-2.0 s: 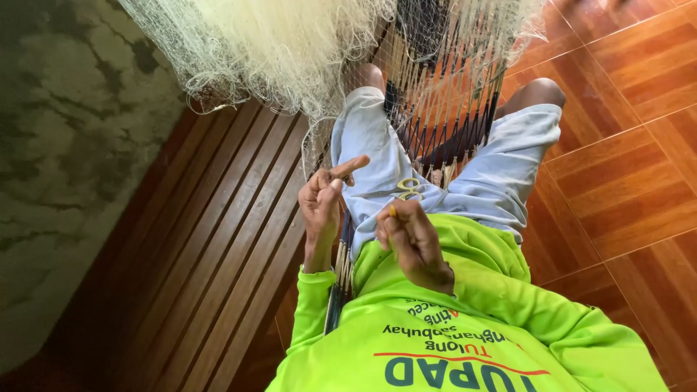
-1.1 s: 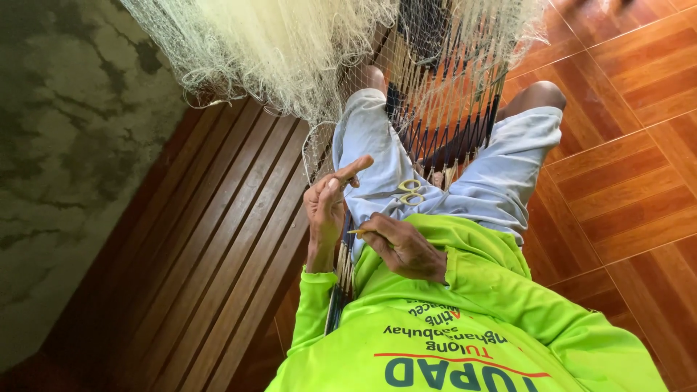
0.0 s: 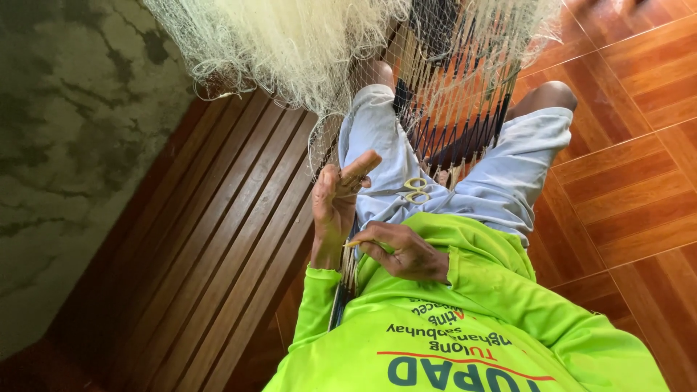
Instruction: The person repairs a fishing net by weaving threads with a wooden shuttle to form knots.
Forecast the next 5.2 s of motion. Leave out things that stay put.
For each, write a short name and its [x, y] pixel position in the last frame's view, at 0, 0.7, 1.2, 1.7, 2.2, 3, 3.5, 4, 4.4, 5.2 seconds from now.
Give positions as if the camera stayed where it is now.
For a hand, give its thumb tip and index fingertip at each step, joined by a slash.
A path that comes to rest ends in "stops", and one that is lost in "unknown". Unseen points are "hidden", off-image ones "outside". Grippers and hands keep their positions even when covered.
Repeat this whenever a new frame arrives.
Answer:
yellow wooden netting shuttle: [357, 242] [372, 231] [420, 166] [428, 168] [430, 166] [425, 167] [423, 169] [440, 172] [421, 203] [378, 217]
white fishing net: [309, 46] [308, 53] [303, 49] [304, 57] stops
left hand: [324, 175]/[333, 189] [321, 176]/[331, 185] [317, 174]/[332, 184] [319, 175]/[325, 167] [324, 167]/[332, 180] [320, 166]/[329, 172] [320, 167]/[329, 172] [314, 167]/[322, 172] stops
right hand: [362, 246]/[352, 243] [375, 233]/[363, 229] [388, 164]/[384, 158] [399, 161]/[394, 157] [402, 157]/[396, 155] [397, 161]/[392, 159] [394, 164]/[390, 163] [415, 166]/[405, 153] [407, 200]/[387, 202] [372, 228]/[365, 213]

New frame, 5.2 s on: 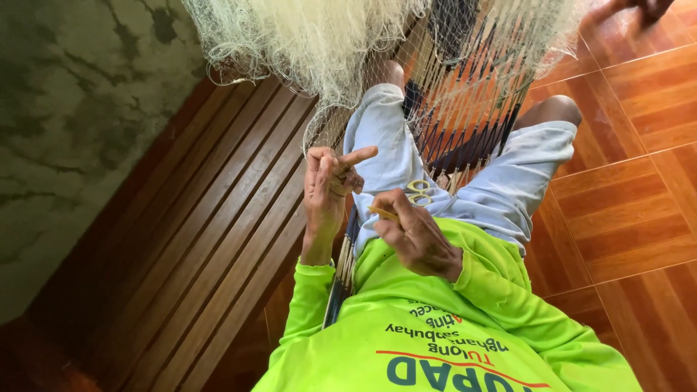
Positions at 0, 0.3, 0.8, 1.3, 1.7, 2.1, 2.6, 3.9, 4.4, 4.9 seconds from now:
yellow wooden netting shuttle: [383, 213] [371, 224] [357, 222] [374, 180] [375, 177] [359, 182] [370, 201] [457, 211] [392, 187] [381, 167]
left hand: [322, 158]/[328, 163] [324, 160]/[329, 166] [326, 159]/[332, 165] [333, 161]/[338, 167] [338, 161]/[342, 166] [351, 166]/[361, 169] [363, 163]/[371, 173] [359, 163]/[347, 173] [346, 162]/[339, 172] [349, 166]/[344, 173]
right hand: [376, 224]/[370, 208] [379, 232]/[363, 231] [376, 233]/[347, 217] [389, 191]/[374, 170] [387, 185]/[379, 169] [373, 187]/[366, 171] [366, 204]/[364, 202] [433, 190]/[431, 195] [409, 181]/[394, 185] [397, 169]/[387, 163]

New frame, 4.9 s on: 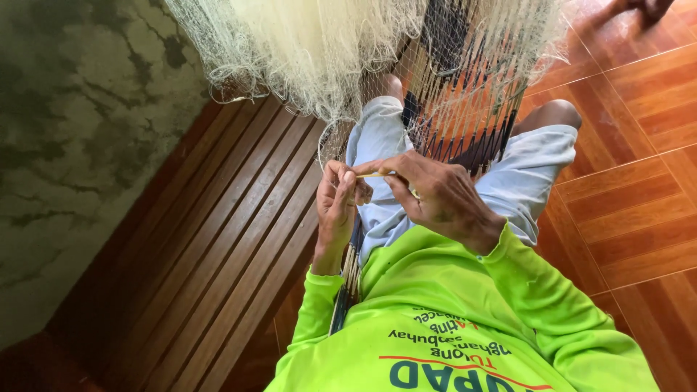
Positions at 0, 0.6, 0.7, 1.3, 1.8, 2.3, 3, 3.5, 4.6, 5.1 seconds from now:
yellow wooden netting shuttle: [376, 175] [357, 195] [362, 198] [432, 189] [406, 163] [394, 169] [402, 194] [392, 212] [385, 219] [383, 219]
left hand: [347, 176]/[342, 183] [349, 180]/[347, 186] [359, 174]/[349, 181] [344, 180]/[343, 183] [346, 180]/[344, 184] [347, 180]/[346, 182] [351, 180]/[348, 185] [359, 186]/[351, 186] stops
right hand: [391, 177]/[382, 171] [362, 198]/[349, 185] [362, 194]/[353, 185] [451, 189]/[432, 187] [412, 164]/[394, 150] [400, 172]/[396, 171] [398, 197]/[398, 193] [399, 208]/[384, 200] [396, 212]/[375, 204] [392, 212]/[375, 207]

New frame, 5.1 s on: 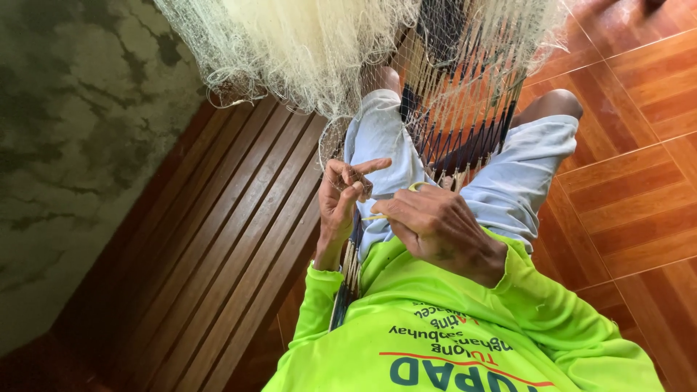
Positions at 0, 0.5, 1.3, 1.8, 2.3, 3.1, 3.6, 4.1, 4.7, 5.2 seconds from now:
yellow wooden netting shuttle: [381, 217] [386, 225] [404, 234] [407, 238] [386, 185] [374, 176] [372, 182] [356, 194] [391, 280] [422, 193]
white fishing net: [314, 50] [313, 48] [313, 47] [308, 48] [306, 47] [312, 47] [312, 48] [316, 43] [315, 32] [314, 37]
left hand: [358, 182]/[345, 182] [374, 184]/[342, 179] [340, 171]/[340, 180] [337, 170]/[339, 177] [338, 177]/[339, 183] [346, 181]/[344, 182] [350, 181]/[351, 179] [359, 187]/[361, 182] [347, 175]/[347, 178] [345, 178]/[343, 179]
right hand: [390, 209]/[372, 205] [387, 220]/[367, 208] [393, 229]/[364, 220] [396, 238]/[389, 226] [394, 184]/[400, 188] [387, 175]/[388, 174] [379, 180]/[376, 176] [371, 194]/[357, 186] [388, 279]/[378, 274] [427, 202]/[416, 194]

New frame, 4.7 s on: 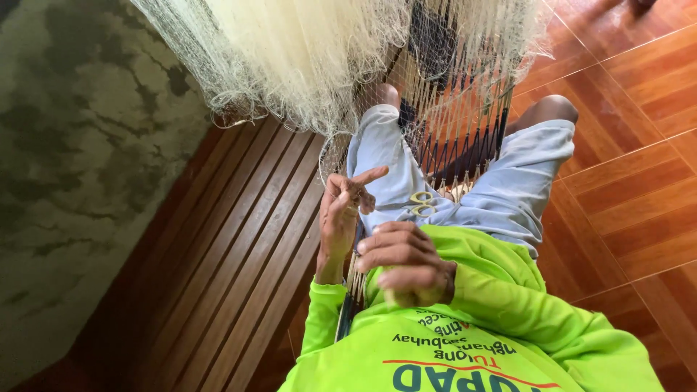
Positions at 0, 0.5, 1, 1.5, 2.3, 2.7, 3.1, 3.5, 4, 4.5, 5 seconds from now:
yellow wooden netting shuttle: [389, 292] [416, 205] [378, 237] [377, 244] [392, 232] [393, 231] [392, 230] [392, 229] [395, 229] [407, 176] [431, 184]
white fishing net: [307, 60] [306, 65] [308, 64] [308, 66] [304, 77] stops
left hand: [343, 191]/[345, 194] [342, 194]/[340, 195] [343, 190]/[339, 194] [327, 187]/[329, 193] [330, 191]/[331, 196] [335, 192]/[334, 197] [336, 192]/[334, 196] [337, 192]/[335, 196] [336, 193]/[334, 197] [342, 197]/[332, 199] [351, 195]/[333, 198]
right hand: [386, 291]/[377, 286] [422, 214]/[411, 206] [386, 241]/[374, 236] [385, 242]/[372, 239] [379, 222]/[367, 211] [375, 211]/[367, 211] [373, 208]/[365, 208] [375, 206]/[367, 207] [375, 207]/[368, 211] [413, 183]/[399, 171] [434, 189]/[417, 182]

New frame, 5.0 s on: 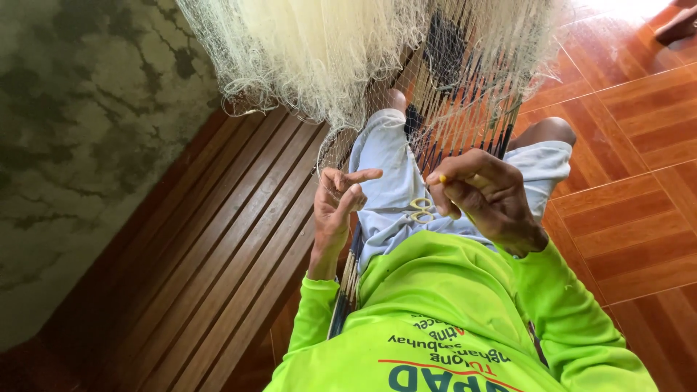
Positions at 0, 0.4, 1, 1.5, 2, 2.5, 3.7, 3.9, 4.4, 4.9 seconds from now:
yellow wooden netting shuttle: [443, 180] [427, 172] [441, 151] [391, 220] [374, 183] [375, 181] [368, 201] [370, 210] [375, 247] [359, 239]
left hand: [357, 187]/[339, 188] [351, 191]/[337, 188] [356, 189]/[337, 187] [348, 181]/[335, 188] [349, 185]/[342, 194] [349, 178]/[345, 185] [363, 184]/[364, 197] [364, 181]/[364, 199] [342, 179]/[348, 191] [356, 193]/[342, 191]
right hand: [446, 184]/[430, 176] [433, 178]/[418, 165] [445, 160]/[433, 141] [399, 221]/[385, 225] [383, 188]/[377, 183] [383, 187]/[378, 180] [366, 200]/[363, 195] [360, 229]/[360, 232] [371, 263]/[368, 266] [372, 237]/[358, 235]

